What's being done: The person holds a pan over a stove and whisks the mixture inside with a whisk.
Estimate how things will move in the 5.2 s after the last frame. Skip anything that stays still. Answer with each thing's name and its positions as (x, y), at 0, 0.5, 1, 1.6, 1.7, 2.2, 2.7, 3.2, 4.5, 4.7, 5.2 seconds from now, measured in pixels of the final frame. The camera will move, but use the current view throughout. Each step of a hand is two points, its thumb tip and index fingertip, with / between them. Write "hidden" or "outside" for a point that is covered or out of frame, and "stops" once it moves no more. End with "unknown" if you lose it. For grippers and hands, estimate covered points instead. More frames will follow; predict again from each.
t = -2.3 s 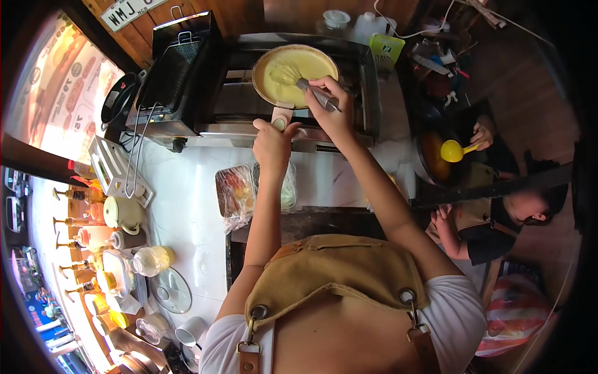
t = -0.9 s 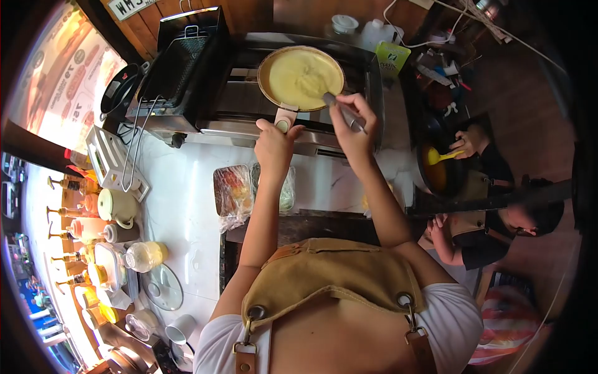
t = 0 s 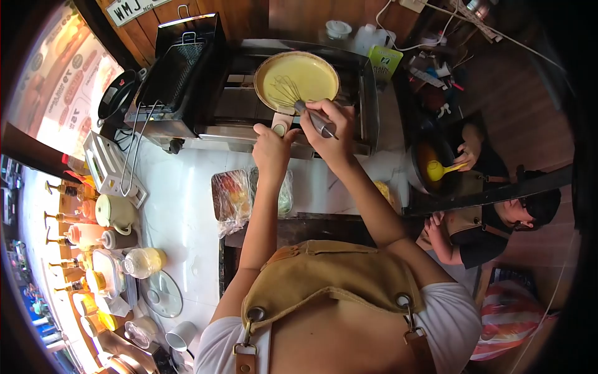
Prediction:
metal wire whisk: (301, 108) (324, 100) (331, 90) (330, 87) (336, 98) (324, 86) (302, 87) (303, 98) (303, 82) (327, 90) (319, 80)
right hand: (305, 113)/(311, 108) (325, 105)/(330, 102) (330, 96)/(332, 92) (332, 98)/(336, 87) (340, 106)/(344, 95) (327, 97)/(330, 89) (306, 100)/(309, 89) (309, 105)/(312, 96) (305, 92)/(309, 83) (326, 99)/(331, 91) (320, 90)/(324, 83)

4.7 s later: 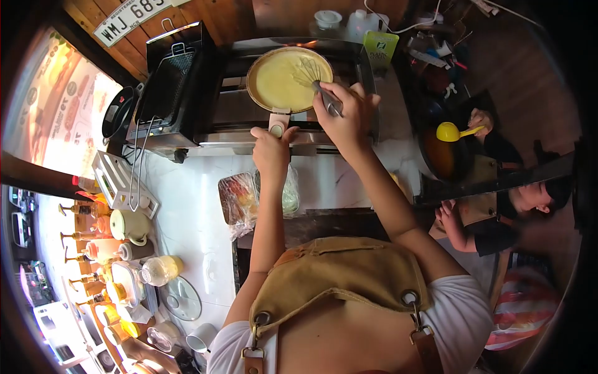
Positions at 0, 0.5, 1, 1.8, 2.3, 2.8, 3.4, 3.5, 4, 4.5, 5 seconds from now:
metal wire whisk: (317, 86) (308, 76) (295, 84) (332, 95) (295, 84) (300, 104) (308, 107) (296, 100) (313, 105) (296, 88) (300, 82)
right hand: (316, 96)/(321, 87) (311, 86)/(314, 78) (301, 96)/(302, 85) (339, 103)/(339, 93) (301, 99)/(303, 86) (307, 114)/(308, 102) (315, 115)/(317, 104) (305, 109)/(306, 98) (320, 112)/(323, 101) (310, 94)/(309, 85) (314, 88)/(312, 77)

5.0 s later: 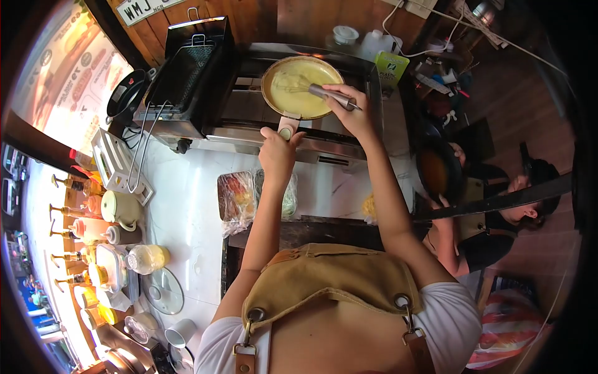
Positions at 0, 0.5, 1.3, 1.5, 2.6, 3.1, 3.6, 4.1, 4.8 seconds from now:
metal wire whisk: (316, 90) (346, 89) (335, 88) (318, 99) (322, 92) (322, 111) (333, 113) (339, 99) (329, 111)
frying pan with pink handle: (302, 88) (303, 88) (291, 93) (295, 91) (305, 87) stops
right hand: (329, 97)/(328, 87) (353, 97)/(353, 88) (348, 94)/(344, 83) (331, 104)/(328, 94) (335, 104)/(335, 94) (331, 121)/(331, 111) (336, 121)/(340, 111) (339, 111)/(343, 102) (333, 120)/(335, 111)

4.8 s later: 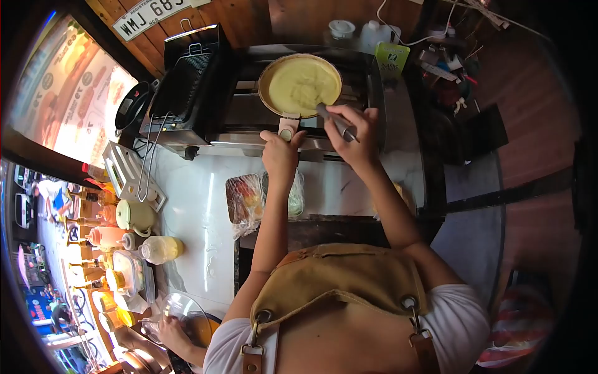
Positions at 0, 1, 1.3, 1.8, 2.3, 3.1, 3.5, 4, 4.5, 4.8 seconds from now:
metal wire whisk: (323, 110) (323, 89) (309, 108) (323, 98) (323, 95) (343, 99) (322, 83) (345, 89) (328, 102) (347, 80)
right hand: (328, 119)/(329, 110) (322, 100)/(326, 91) (317, 117)/(318, 107) (341, 103)/(337, 94) (342, 99)/(337, 91) (364, 103)/(359, 94) (338, 90)/(336, 82) (367, 93)/(361, 86) (351, 103)/(344, 94) (363, 85)/(359, 77)

